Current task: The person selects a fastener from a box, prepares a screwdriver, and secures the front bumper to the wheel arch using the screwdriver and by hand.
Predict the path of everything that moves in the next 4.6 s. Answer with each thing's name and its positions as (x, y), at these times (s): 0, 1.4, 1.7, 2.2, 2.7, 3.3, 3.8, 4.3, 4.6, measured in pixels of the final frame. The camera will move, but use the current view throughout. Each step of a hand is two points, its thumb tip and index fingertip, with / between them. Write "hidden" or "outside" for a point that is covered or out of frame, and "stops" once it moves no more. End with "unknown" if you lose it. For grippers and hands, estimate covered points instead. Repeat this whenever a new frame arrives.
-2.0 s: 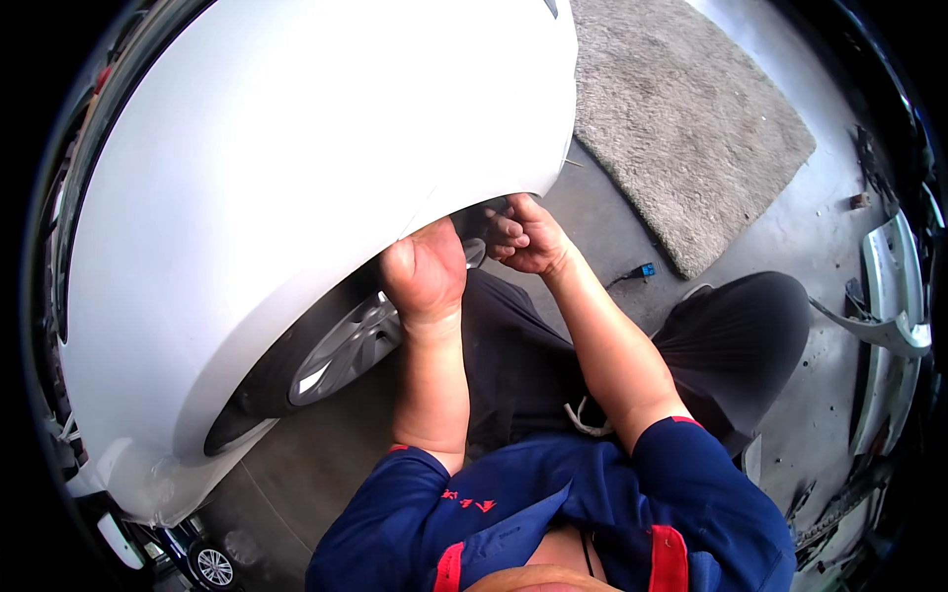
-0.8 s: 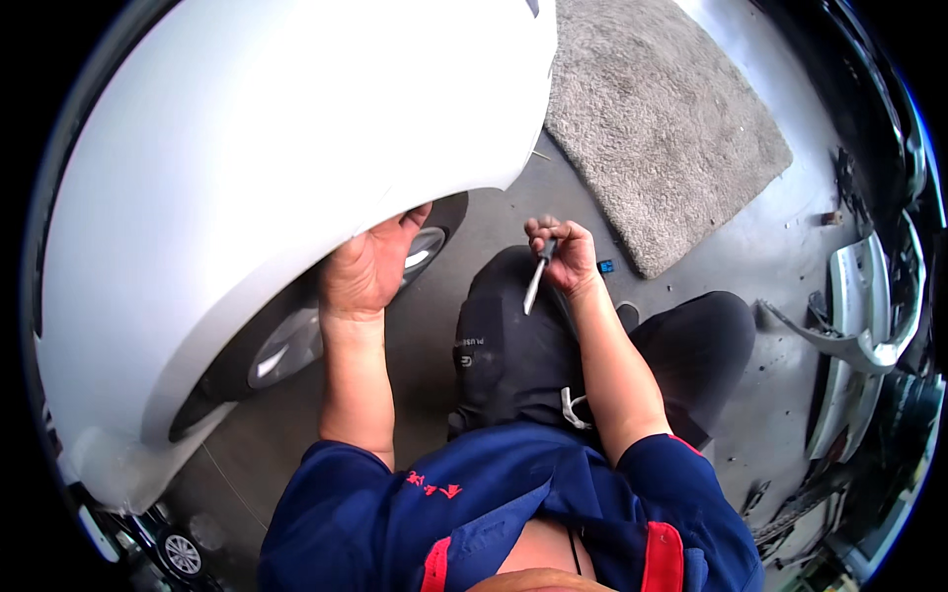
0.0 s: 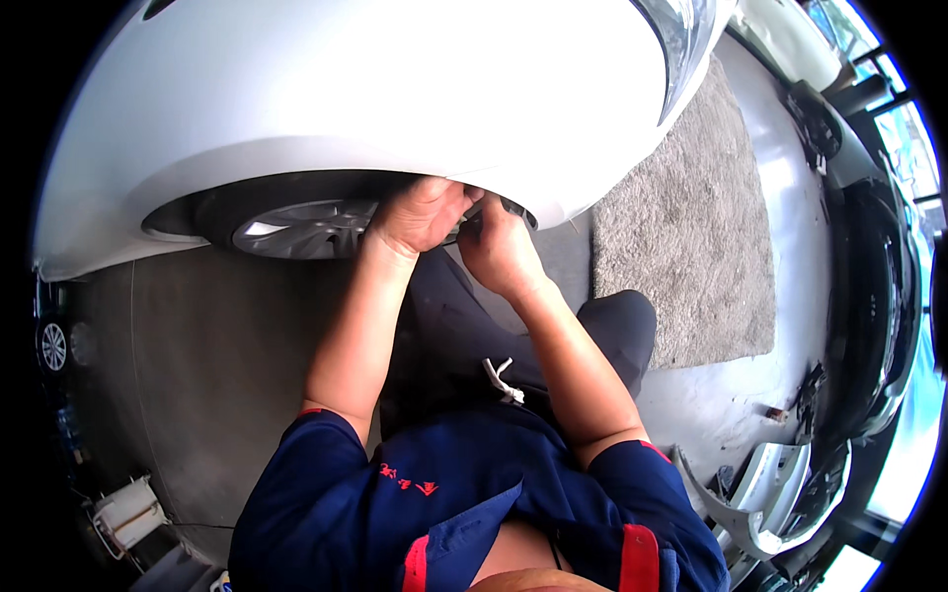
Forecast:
stubby black-handled socket screwdriver: hidden hidden hidden (515, 292) (518, 273) (508, 232) (507, 221) (504, 215) (506, 209)
left hand: (461, 150)/(480, 147) (463, 149)/(480, 148) (454, 149)/(474, 152) (450, 147)/(474, 147) (460, 145)/(477, 151) (444, 144)/(482, 129) (442, 150)/(481, 133) (445, 147)/(480, 129) (443, 145)/(482, 125)
right hand: (474, 230)/(480, 194) (470, 234)/(471, 204) (471, 229)/(470, 203) (484, 246)/(477, 204) (555, 254)/(538, 257) (539, 234)/(517, 230) (525, 229)/(502, 219) (526, 225)/(507, 215) (526, 211)/(510, 199)

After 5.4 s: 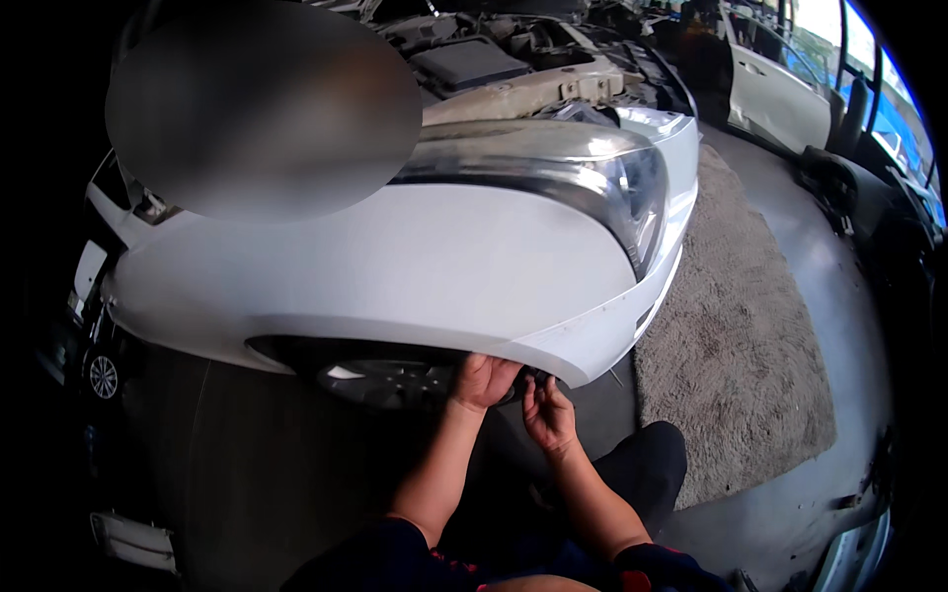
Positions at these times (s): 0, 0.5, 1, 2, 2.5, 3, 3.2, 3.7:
stubby black-handled socket screwdriver: (536, 379) (549, 374) (553, 367) (540, 371) (538, 373) (538, 374) (538, 373) (527, 376)
left hand: (486, 333)/(512, 316) (508, 333)/(532, 316) (514, 330)/(537, 314) (491, 325)/(524, 306) (493, 323)/(528, 311) stops
right hand: (553, 378)/(544, 370) (562, 376)/(544, 365) (564, 370)/(548, 358) (557, 373)/(539, 363) (554, 375)/(541, 370) (556, 375)/(543, 374) (558, 375)/(543, 372) (548, 380)/(520, 379)

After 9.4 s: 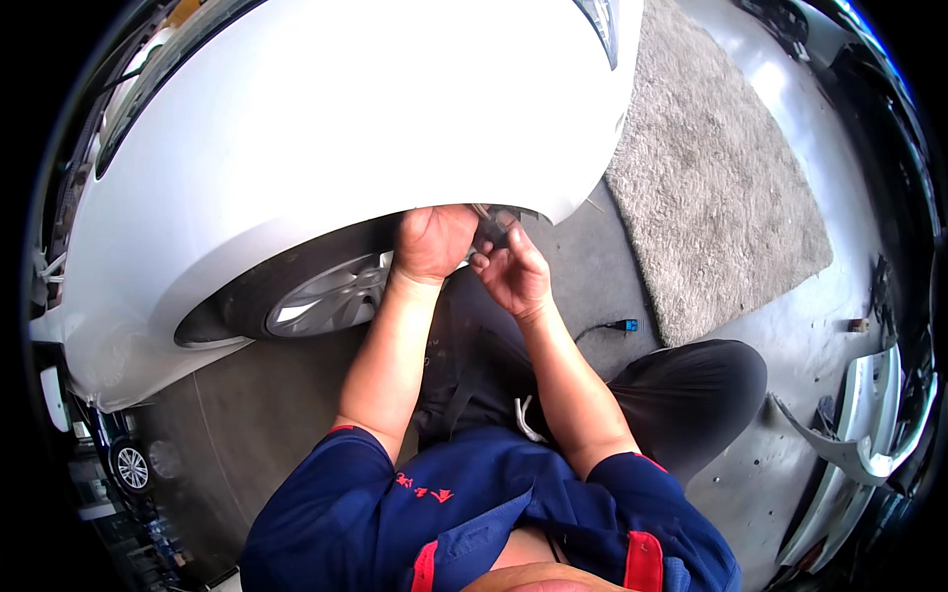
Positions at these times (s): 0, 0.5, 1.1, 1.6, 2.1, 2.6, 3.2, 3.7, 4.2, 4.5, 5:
left hand: (421, 172)/(462, 149) (422, 170)/(460, 141) (427, 194)/(465, 165) (503, 164)/(496, 161) (496, 158)/(472, 151) (496, 162)/(471, 153) (495, 159)/(479, 155) (496, 159)/(484, 153) (497, 158)/(479, 153) stops
right hand: (519, 218)/(498, 220) (522, 220)/(501, 224) (519, 226)/(502, 215) (514, 228)/(485, 206) (502, 219)/(467, 223) (509, 222)/(474, 224) (496, 225)/(478, 231) (491, 222)/(474, 227) (491, 217)/(482, 237) (483, 230)/(469, 226) (478, 233)/(467, 226)

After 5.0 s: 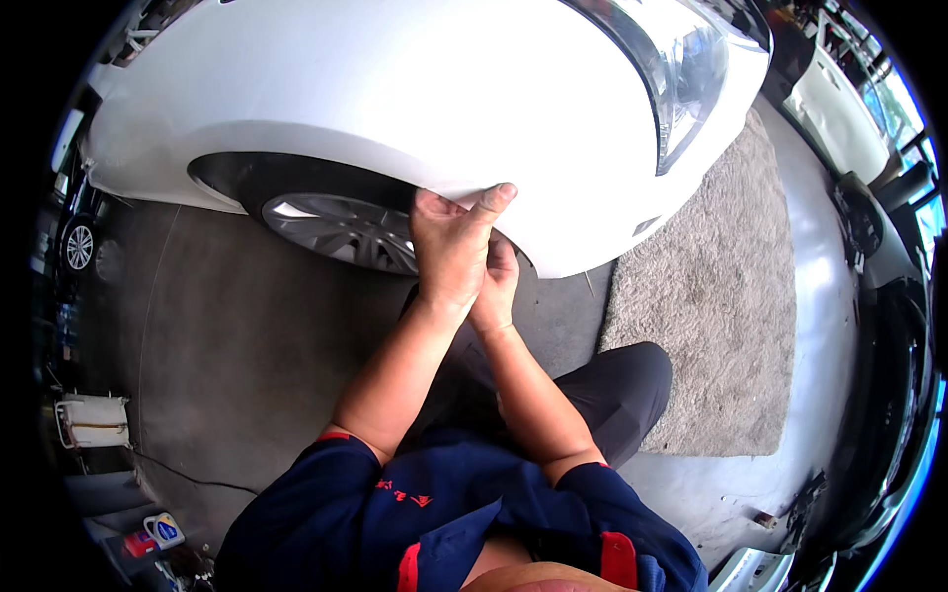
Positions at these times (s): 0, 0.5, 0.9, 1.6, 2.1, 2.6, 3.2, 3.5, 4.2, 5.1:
left hand: (509, 187)/(499, 180) (511, 185)/(501, 180) (508, 189)/(501, 188) (508, 184)/(500, 175) (510, 188)/(503, 183) (511, 190)/(501, 181) (515, 187)/(484, 168) (511, 185)/(485, 166) (512, 188)/(482, 167) (513, 186)/(489, 171)

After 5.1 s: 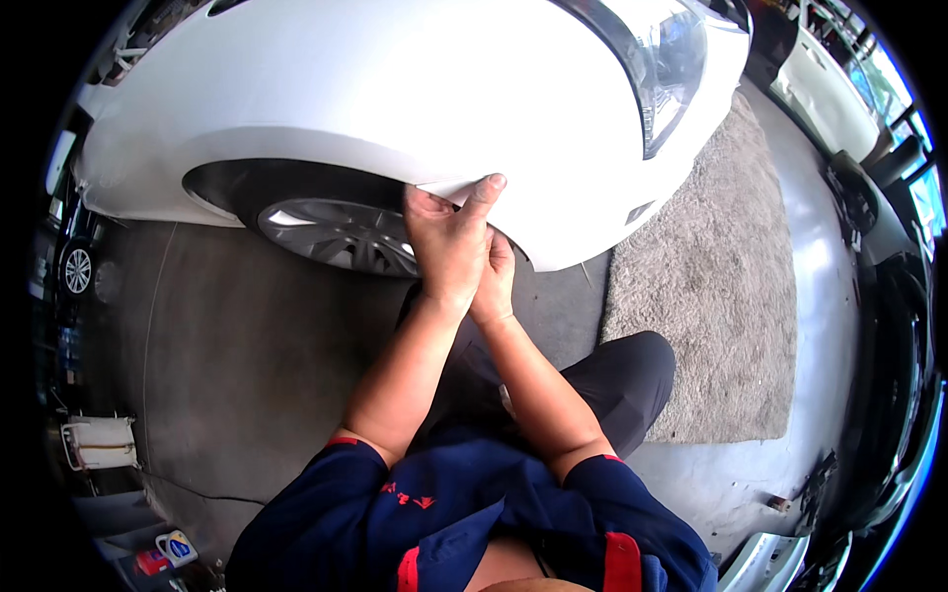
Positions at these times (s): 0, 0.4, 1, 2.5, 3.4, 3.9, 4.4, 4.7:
stubby black-handled socket screwdriver: hidden hidden hidden hidden hidden (468, 231) (531, 311) (565, 342)
left hand: (503, 178)/(478, 166) (501, 182)/(481, 160) (499, 177)/(474, 157) (502, 180)/(480, 165) (503, 176)/(489, 167) (458, 217)/(460, 193) (444, 210)/(457, 177) (478, 279)/(484, 277)
right hand: (480, 229)/(468, 219) (471, 230)/(457, 227) (476, 226)/(461, 219) (473, 234)/(461, 228) (484, 222)/(458, 228) (476, 239)/(462, 248) (532, 322)/(532, 334) (550, 351)/(560, 372)

